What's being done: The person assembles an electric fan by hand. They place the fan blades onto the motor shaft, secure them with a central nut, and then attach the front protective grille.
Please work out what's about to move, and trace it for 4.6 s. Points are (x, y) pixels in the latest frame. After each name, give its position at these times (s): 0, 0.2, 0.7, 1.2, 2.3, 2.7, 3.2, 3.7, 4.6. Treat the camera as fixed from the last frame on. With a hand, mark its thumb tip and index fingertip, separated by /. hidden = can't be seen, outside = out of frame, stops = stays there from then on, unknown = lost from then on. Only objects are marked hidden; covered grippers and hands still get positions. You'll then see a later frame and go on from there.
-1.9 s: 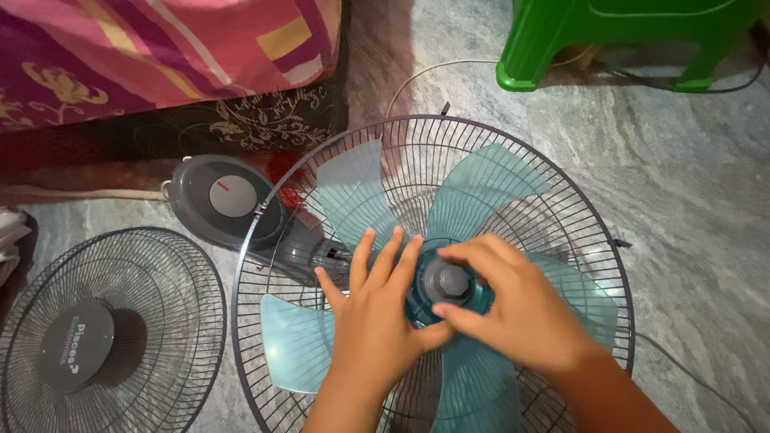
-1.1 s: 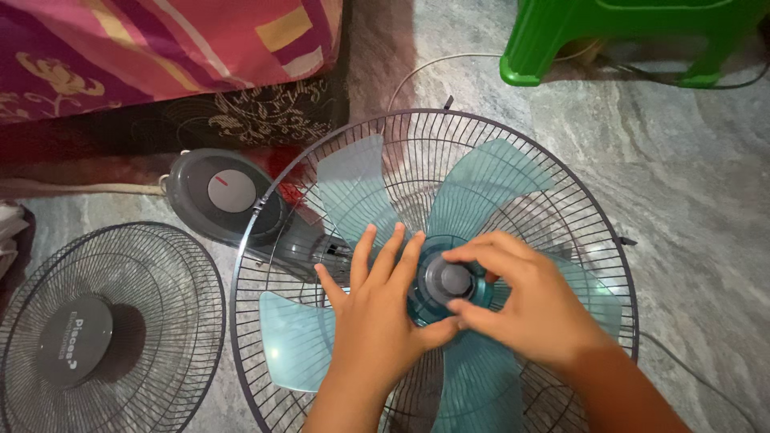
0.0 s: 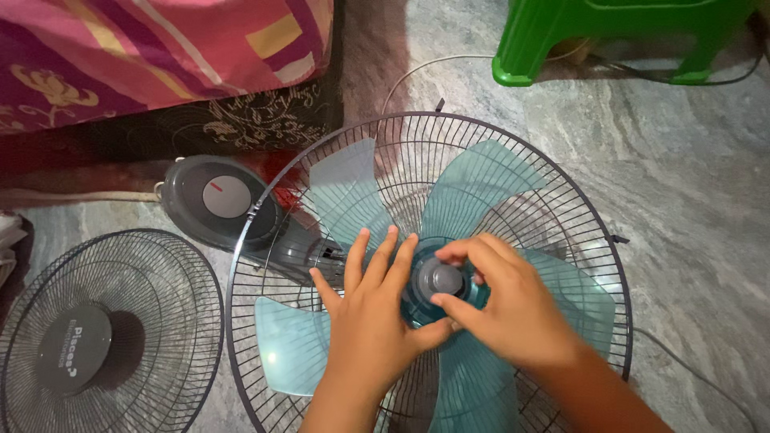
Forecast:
right hand: (439, 301)/(441, 255) (444, 307)/(439, 249) (434, 303)/(448, 253) (437, 301)/(450, 264) (449, 308)/(434, 271) (443, 302)/(441, 260) (449, 308)/(435, 269) (447, 308)/(441, 262) (444, 306)/(444, 262)

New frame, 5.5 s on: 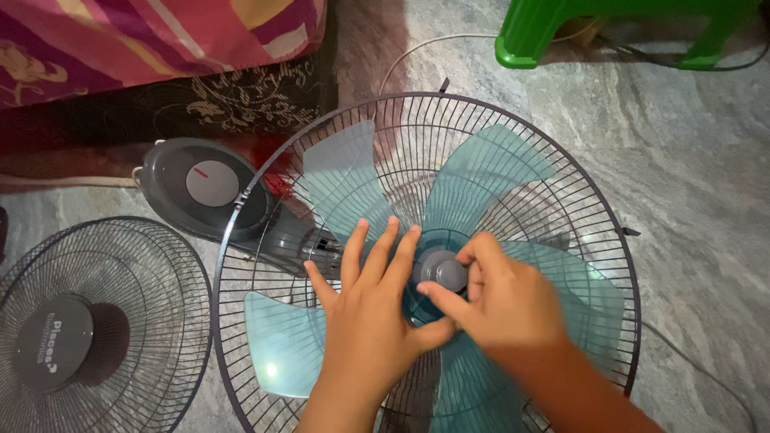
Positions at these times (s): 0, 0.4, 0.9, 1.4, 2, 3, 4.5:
left hand: (449, 323)/(417, 228) (453, 328)/(416, 231) (448, 325)/(416, 228) (452, 331)/(414, 234) (450, 321)/(420, 230) (460, 340)/(422, 236) (459, 333)/(420, 229)
right hand: (425, 293)/(464, 260) (433, 301)/(454, 276) (422, 291)/(453, 260) (437, 304)/(440, 276) (424, 292)/(458, 263) (467, 323)/(447, 307) (432, 287)/(477, 271)

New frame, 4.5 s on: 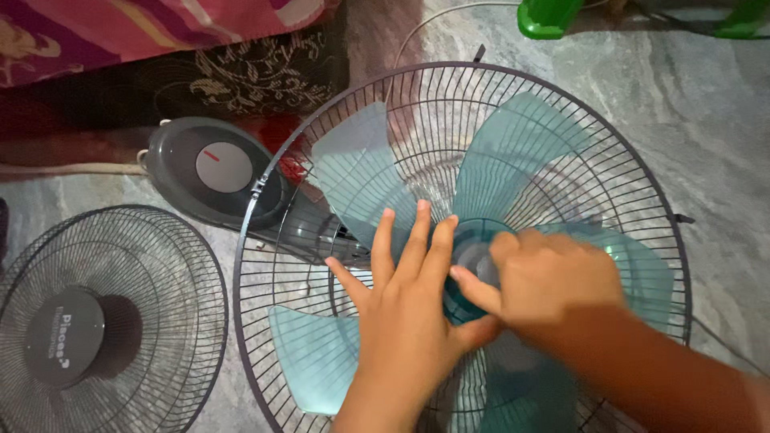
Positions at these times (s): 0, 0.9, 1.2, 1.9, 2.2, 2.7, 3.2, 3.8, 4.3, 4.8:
grey blade lock nut: (478, 263) (477, 278) (487, 271) (480, 274) (484, 274) (493, 269) (493, 269) (493, 269) hidden hidden
left hand: (496, 326)/(452, 216) (496, 354)/(455, 220) (504, 348)/(457, 222) (500, 352)/(452, 221) (504, 349)/(446, 219) (500, 348)/(447, 220) (500, 346)/(448, 218) (498, 350)/(439, 223) (435, 371)/(357, 247) (258, 429)/(131, 343)
right hand: (464, 278)/(512, 260) (475, 305)/(504, 261) (470, 278)/(514, 276) (468, 293)/(497, 266) (465, 292)/(507, 265) (501, 303)/(536, 281) (510, 299)/(535, 275) (509, 314)/(520, 243) (434, 337)/(422, 255) (226, 421)/(173, 339)

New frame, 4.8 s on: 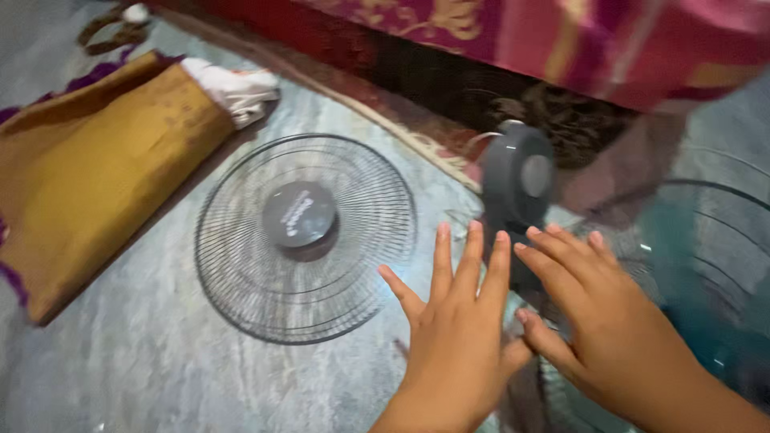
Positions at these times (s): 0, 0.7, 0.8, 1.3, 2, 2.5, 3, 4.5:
front wire grille with grey logo plate: (300, 215) (300, 215) (300, 215) (307, 216) (309, 217) (302, 205) (272, 180) outside
left hand: (530, 342)/(501, 235) (298, 291)/(259, 252) (288, 295)/(253, 260) (239, 287)/(213, 285) (226, 282)/(213, 297) (223, 282)/(221, 290) (166, 283)/(154, 299) (458, 336)/(402, 279)
right hand: (526, 321)/(525, 248) (374, 277)/(379, 241) (377, 270)/(382, 240) (396, 271)/(409, 252) (393, 264)/(412, 252) (399, 242)/(429, 234) (413, 205)/(423, 218) outside

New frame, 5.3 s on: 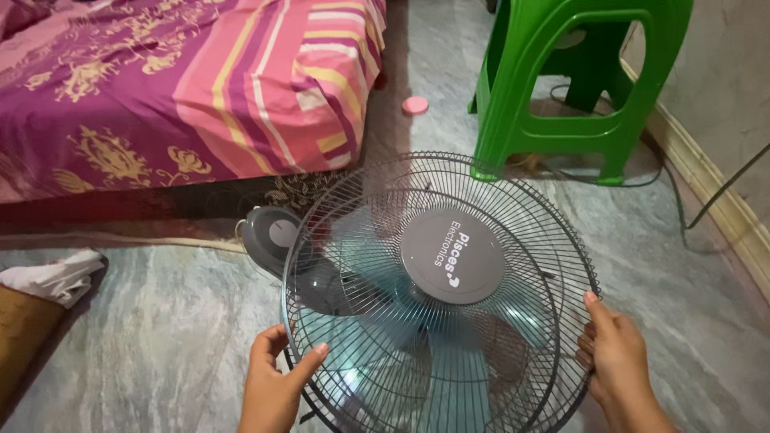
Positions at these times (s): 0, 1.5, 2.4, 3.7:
front wire grille with grey logo plate: (452, 256) (439, 272) (432, 273) (426, 275)
left hand: (322, 348)/(292, 330) (306, 351)/(291, 350) (303, 351)/(288, 355) (300, 354)/(276, 355)
right hand: (590, 296)/(594, 318) (562, 301)/(564, 314) (554, 301)/(553, 314) (547, 297)/(545, 314)

